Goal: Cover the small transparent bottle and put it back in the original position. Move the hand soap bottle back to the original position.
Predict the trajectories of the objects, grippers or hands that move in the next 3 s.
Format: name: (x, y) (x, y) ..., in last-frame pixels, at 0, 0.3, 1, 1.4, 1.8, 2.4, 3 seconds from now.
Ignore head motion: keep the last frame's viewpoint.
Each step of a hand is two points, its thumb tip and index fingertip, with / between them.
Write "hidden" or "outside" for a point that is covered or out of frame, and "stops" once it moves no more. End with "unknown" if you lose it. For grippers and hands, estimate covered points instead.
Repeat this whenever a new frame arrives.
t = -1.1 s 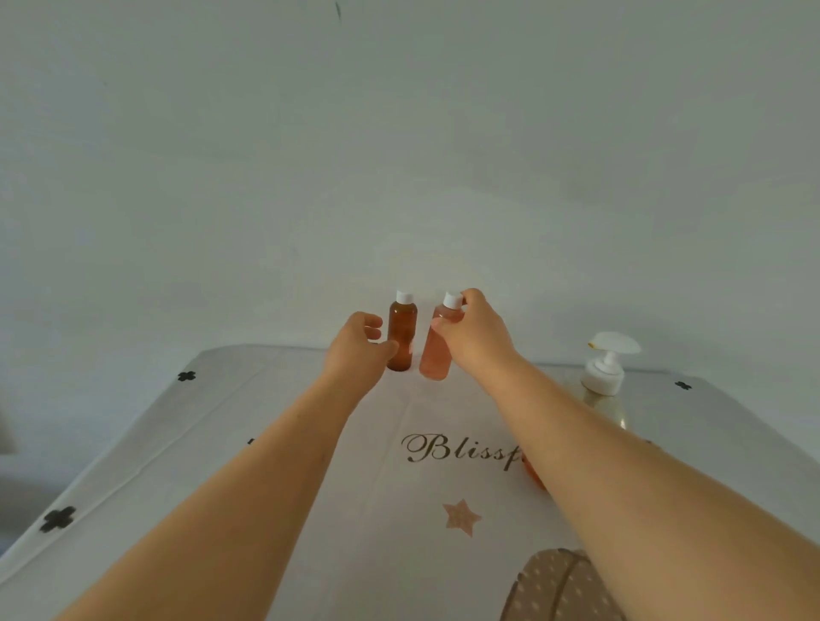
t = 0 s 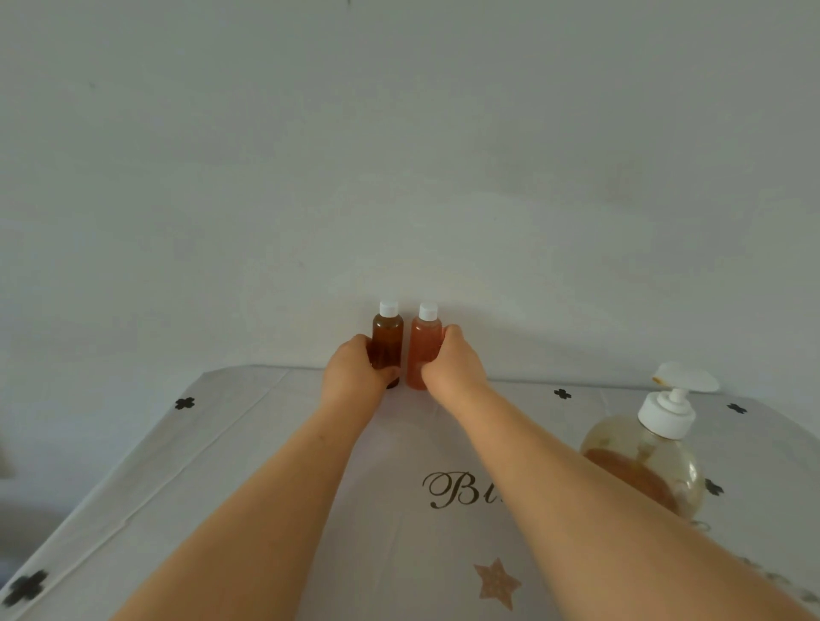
hand soap pump bottle: (644, 464) (644, 464) (644, 464) (644, 464) (642, 485) (552, 391) (531, 364)
left hand: (395, 368)/(379, 354) (395, 371)/(378, 353) (401, 378)/(406, 348) (533, 453)/(535, 409) (612, 491)/(578, 445) (547, 390)/(510, 363) (519, 359)/(498, 334)
right hand: (429, 363)/(435, 348) (425, 364)/(431, 347) (476, 387)/(473, 352) (723, 489)/(703, 478) (668, 503)/(678, 452) (563, 414)/(581, 375) (535, 386)/(559, 351)

